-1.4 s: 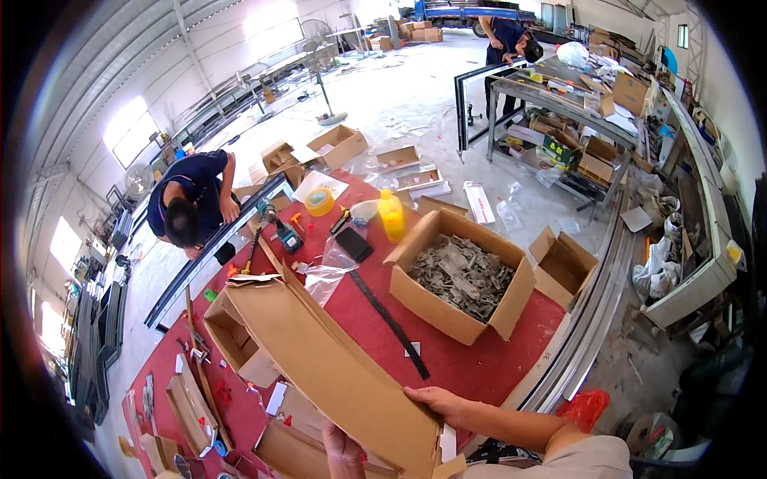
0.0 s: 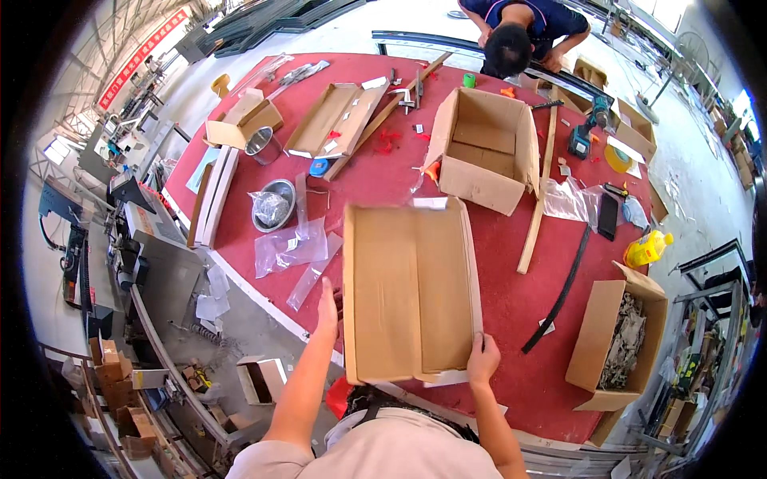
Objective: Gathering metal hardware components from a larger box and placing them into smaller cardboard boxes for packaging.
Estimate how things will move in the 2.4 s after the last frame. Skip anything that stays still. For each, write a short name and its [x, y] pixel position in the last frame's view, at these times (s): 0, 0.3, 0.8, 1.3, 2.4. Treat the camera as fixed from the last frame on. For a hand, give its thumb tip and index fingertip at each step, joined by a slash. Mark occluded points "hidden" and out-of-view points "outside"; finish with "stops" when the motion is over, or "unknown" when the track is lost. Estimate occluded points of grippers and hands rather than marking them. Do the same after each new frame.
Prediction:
long shallow open cardboard box: [410, 291] [411, 287] [437, 304] [466, 298] [500, 217]
left hand: [325, 279]/[340, 287] [362, 296]/[361, 295] [380, 303]/[388, 308] [409, 299]/[431, 304] [364, 156]/[372, 161]
right hand: [479, 335]/[478, 335] [461, 343]/[470, 336] [473, 369]/[472, 360] [494, 376]/[488, 364] [505, 362]/[481, 346]

